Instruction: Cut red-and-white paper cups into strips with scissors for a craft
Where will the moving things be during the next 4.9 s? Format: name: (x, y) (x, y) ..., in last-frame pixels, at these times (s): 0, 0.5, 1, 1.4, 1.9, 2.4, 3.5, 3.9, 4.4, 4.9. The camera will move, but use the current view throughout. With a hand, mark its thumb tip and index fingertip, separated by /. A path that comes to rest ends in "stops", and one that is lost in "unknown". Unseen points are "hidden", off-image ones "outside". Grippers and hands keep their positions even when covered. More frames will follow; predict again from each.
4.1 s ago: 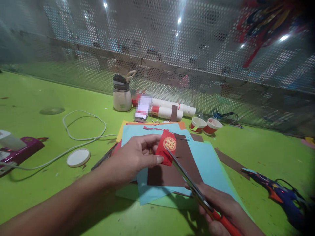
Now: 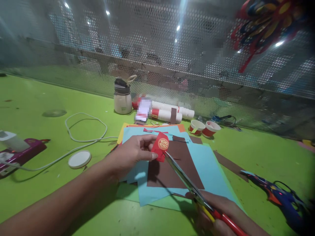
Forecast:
scissors with red and yellow handles: hidden (218, 205) (224, 206) (230, 207) (233, 214) (231, 208) (229, 205) (228, 204) (224, 202) (222, 200)
small red paper cup piece: (160, 148) (163, 160) (167, 169) (172, 173) (174, 174) (174, 172) (174, 173) (173, 172) (170, 173) (165, 186)
left hand: (161, 158)/(167, 141) (159, 173)/(173, 155) (167, 181)/(175, 162) (167, 186)/(181, 165) (169, 189)/(184, 165) (169, 186)/(183, 164) (172, 187)/(181, 168) (169, 185)/(181, 166) (163, 186)/(177, 167) (165, 192)/(178, 173)

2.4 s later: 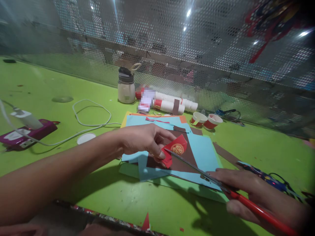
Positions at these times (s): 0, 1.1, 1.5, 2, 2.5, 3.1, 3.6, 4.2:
scissors with red and yellow handles: (220, 185) (220, 183) (219, 182) (216, 180) (214, 180) (214, 176) (200, 163) (183, 164)
small red paper cup piece: (171, 152) (171, 153) (171, 152) (167, 152) (162, 162) (158, 158) (156, 139) (161, 143)
paper cup offcut with logo and white back: hidden hidden hidden hidden (173, 148) (163, 159) stops
left hand: (165, 162)/(180, 147) (168, 163)/(179, 150) (166, 161)/(178, 148) (160, 162)/(174, 148) (162, 166)/(175, 153) (160, 160)/(174, 137) (159, 138)/(159, 115) (165, 143)/(162, 123)
right hand: (222, 209)/(200, 182) (223, 207)/(201, 177) (219, 202)/(199, 174) (213, 197)/(194, 173) (212, 199)/(196, 171) (210, 190)/(198, 171) (193, 169)/(187, 160) (186, 169)/(183, 165)

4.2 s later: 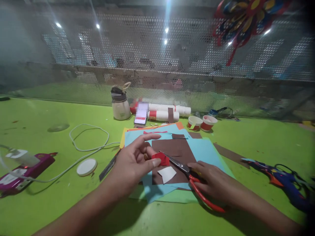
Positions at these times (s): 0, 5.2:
small red paper cup piece: (160, 159) (164, 145)
left hand: (164, 158)/(159, 137) (168, 143)/(163, 131)

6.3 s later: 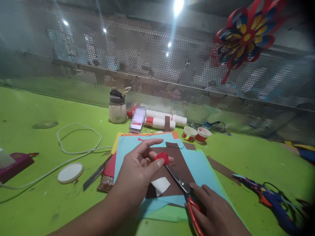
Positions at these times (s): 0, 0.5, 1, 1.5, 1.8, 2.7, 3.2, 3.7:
scissors with red and yellow handles: (187, 190) (199, 203) stops
small red paper cup piece: (162, 159) (181, 193) (182, 177) (179, 169) (174, 169) (184, 177) (181, 176) (171, 168)
left hand: (168, 156)/(163, 141) (188, 193)/(189, 161) (187, 192)/(186, 164) (188, 175)/(182, 179) (183, 175)/(175, 181) (186, 180)/(183, 188) (187, 180)/(180, 186) (173, 167)/(168, 173)
right hand: (192, 202)/(187, 186) (191, 187)/(188, 191) (187, 176)/(189, 184) (183, 171)/(182, 177) (180, 173)/(177, 178) (186, 179)/(186, 186) (182, 179)/(184, 188) (195, 190)/(191, 189)

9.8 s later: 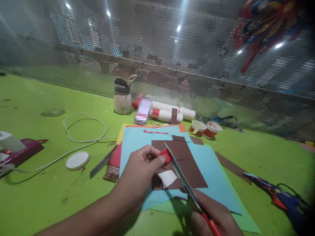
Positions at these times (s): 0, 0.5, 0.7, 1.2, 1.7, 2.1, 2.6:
scissors with red and yellow handles: hidden hidden hidden (216, 183) (208, 187) (213, 176) (218, 176)
small red paper cup piece: (165, 157) (165, 156) (166, 157) (181, 183) (197, 218) (197, 195) (197, 187)
left hand: (172, 155)/(163, 160) (172, 155)/(164, 160) (172, 156)/(163, 160) (189, 183)/(178, 183) (207, 220)/(194, 215) (204, 195)/(197, 192) (202, 188)/(199, 195)

